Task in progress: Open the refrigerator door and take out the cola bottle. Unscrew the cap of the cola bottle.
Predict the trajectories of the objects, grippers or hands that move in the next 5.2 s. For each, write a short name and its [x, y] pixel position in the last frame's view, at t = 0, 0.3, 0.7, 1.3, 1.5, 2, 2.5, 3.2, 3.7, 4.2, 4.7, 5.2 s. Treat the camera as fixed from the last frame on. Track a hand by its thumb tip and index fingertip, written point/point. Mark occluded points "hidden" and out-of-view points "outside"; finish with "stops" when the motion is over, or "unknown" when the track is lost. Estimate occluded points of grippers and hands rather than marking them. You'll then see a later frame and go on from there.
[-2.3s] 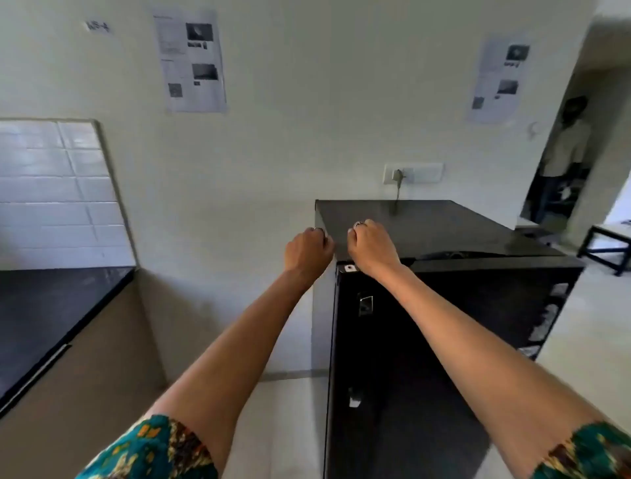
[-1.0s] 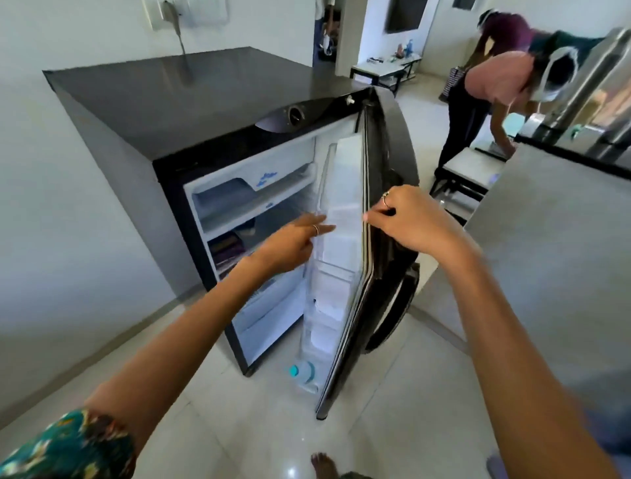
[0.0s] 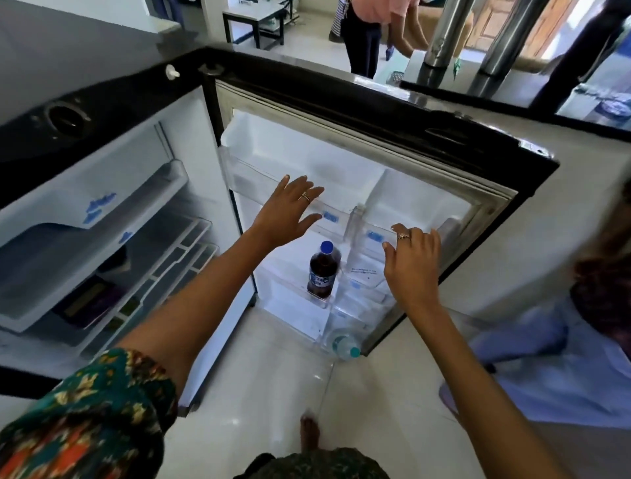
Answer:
black refrigerator door: [345, 222] [349, 211] [352, 207] [352, 207] [352, 207] [352, 207] [352, 207] hidden hidden hidden hidden hidden
cola bottle: [322, 272] [322, 272] [317, 267] [307, 264] [295, 261] [233, 289] outside hidden hidden hidden hidden hidden
blue bottle cap: [326, 247] [326, 247] [320, 249] [309, 253] [305, 239] [218, 210] outside hidden hidden hidden hidden hidden
left hand: [318, 213]/[316, 187] [309, 195]/[301, 185] [306, 200]/[304, 183] [308, 200]/[308, 180] [286, 214]/[274, 188] [248, 292]/[223, 263] outside unknown
right hand: [389, 246]/[398, 230] [324, 274]/[333, 247] [321, 247]/[330, 243] [304, 260]/[305, 251] [291, 243]/[304, 234] [197, 225]/[214, 220] outside unknown

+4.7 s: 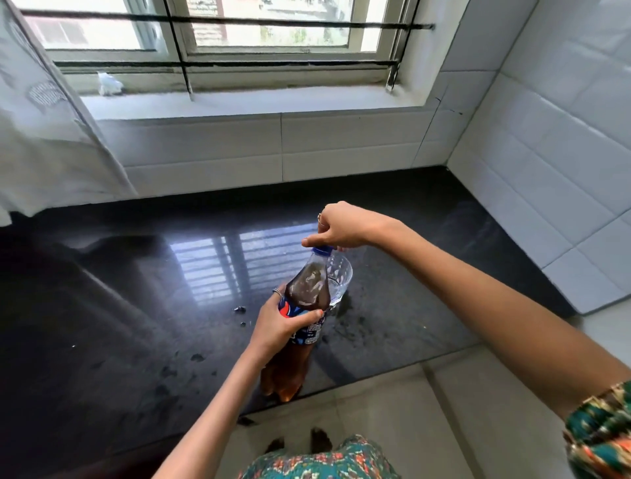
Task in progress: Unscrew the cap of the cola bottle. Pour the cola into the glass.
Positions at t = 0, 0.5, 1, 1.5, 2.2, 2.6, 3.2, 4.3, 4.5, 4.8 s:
cola bottle: [301, 321] [306, 324] [305, 322] [307, 324] [301, 324] [346, 328] [380, 336] [394, 333] stops
left hand: [322, 319]/[310, 291] [328, 320]/[314, 293] [327, 317]/[310, 289] [329, 319]/[313, 291] [317, 313]/[302, 292] [350, 301]/[336, 298] [368, 300]/[365, 305] [356, 296]/[395, 301] stops
right hand: [300, 241]/[328, 247] [322, 253]/[302, 231] [321, 256]/[300, 243] [319, 264]/[291, 240] [334, 259]/[329, 266] [354, 292]/[352, 314] [367, 293]/[380, 325] [371, 286]/[378, 317] stops

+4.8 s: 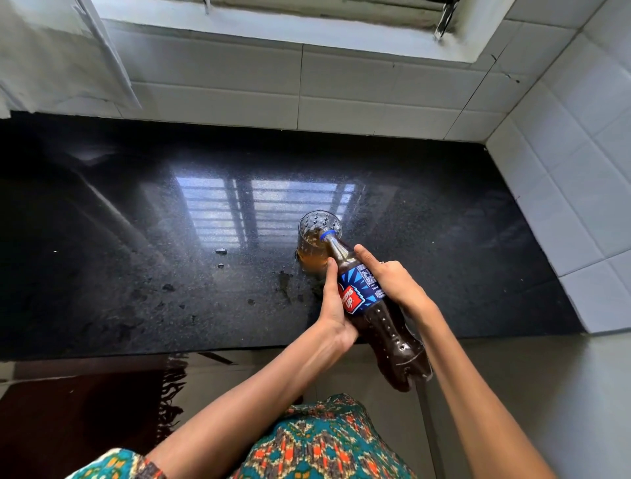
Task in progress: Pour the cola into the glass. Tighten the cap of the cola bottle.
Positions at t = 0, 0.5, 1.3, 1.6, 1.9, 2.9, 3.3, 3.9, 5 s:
cola bottle: [368, 301] [370, 299] [370, 297] [369, 295] [366, 295] [360, 293] [348, 283] [314, 264] [313, 269]
blue bottle cap: hidden hidden hidden hidden hidden hidden [379, 260] [337, 203] [336, 212]
left hand: [336, 257]/[379, 271] [341, 255]/[383, 271] [340, 252]/[382, 267] [339, 251]/[380, 266] [338, 251]/[377, 265] [343, 248]/[373, 265] [363, 276]/[349, 246] [336, 282]/[318, 233] [334, 290]/[321, 234]
right hand: [353, 248]/[356, 283] [356, 247]/[359, 283] [357, 243]/[359, 280] [356, 243]/[359, 279] [353, 243]/[357, 278] [353, 241]/[353, 279] [375, 232]/[352, 246] [326, 218]/[314, 193] [338, 227]/[315, 208]

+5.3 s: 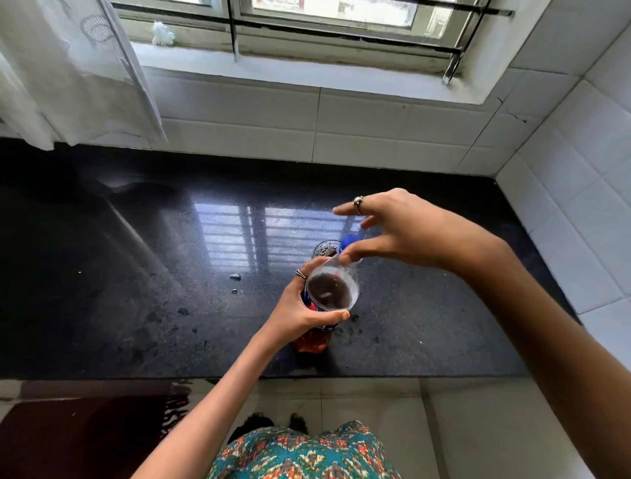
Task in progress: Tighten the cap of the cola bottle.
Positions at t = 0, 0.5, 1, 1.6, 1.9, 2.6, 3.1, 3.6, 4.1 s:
cola bottle: [327, 298] [324, 298] [323, 297] [317, 300] [323, 299] [322, 299] [326, 293] [333, 292] [368, 274]
blue bottle cap: [352, 244] [345, 246] [342, 242] [331, 247] [342, 245] [339, 247] [346, 240] [362, 243] [463, 217]
left hand: [346, 320]/[334, 264] [341, 318]/[328, 267] [343, 315]/[328, 264] [337, 319]/[321, 267] [344, 315]/[326, 262] [342, 317]/[327, 266] [351, 311]/[329, 261] [358, 302]/[341, 258] [328, 264]/[342, 286]
right hand: [335, 260]/[333, 219] [340, 255]/[331, 233] [331, 251]/[345, 226] [316, 260]/[318, 225] [322, 251]/[353, 241] [331, 253]/[332, 223] [338, 241]/[352, 227] [329, 245]/[348, 237] [424, 191]/[435, 203]

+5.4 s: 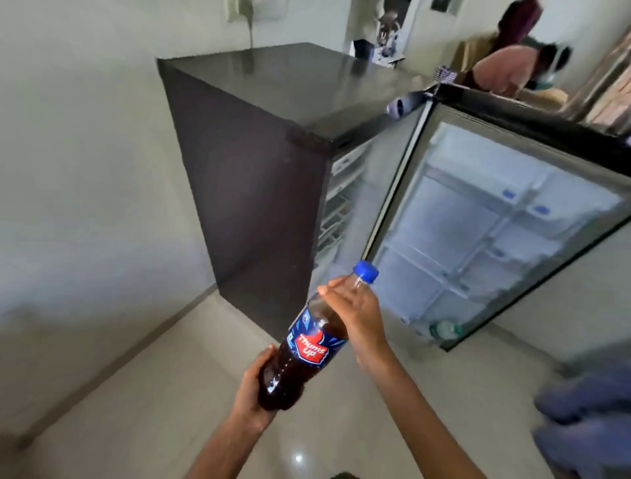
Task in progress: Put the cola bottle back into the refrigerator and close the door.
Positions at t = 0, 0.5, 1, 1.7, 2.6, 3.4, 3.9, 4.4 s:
black refrigerator door: [483, 227] [483, 227] [483, 227] [483, 227] [483, 227] [479, 217] [488, 226] [446, 224]
cola bottle: [312, 341] [403, 254] [460, 209] [461, 228] [456, 237] [491, 230] hidden hidden
blue bottle cap: [366, 271] [454, 223] [484, 202] [470, 221] [470, 223] [493, 216] hidden hidden
left hand: [281, 349]/[295, 358] [367, 260]/[380, 266] [439, 202]/[438, 196] [453, 193]/[489, 172] [463, 195]/[491, 170] [482, 196]/[490, 174] [573, 201]/[556, 184] [533, 206]/[502, 183]
right hand: [318, 291]/[327, 292] [416, 230]/[424, 222] [453, 204]/[462, 203] [455, 223]/[464, 223] [451, 241]/[466, 227] [534, 218]/[544, 215] [600, 190]/[593, 176] [515, 184]/[504, 159]

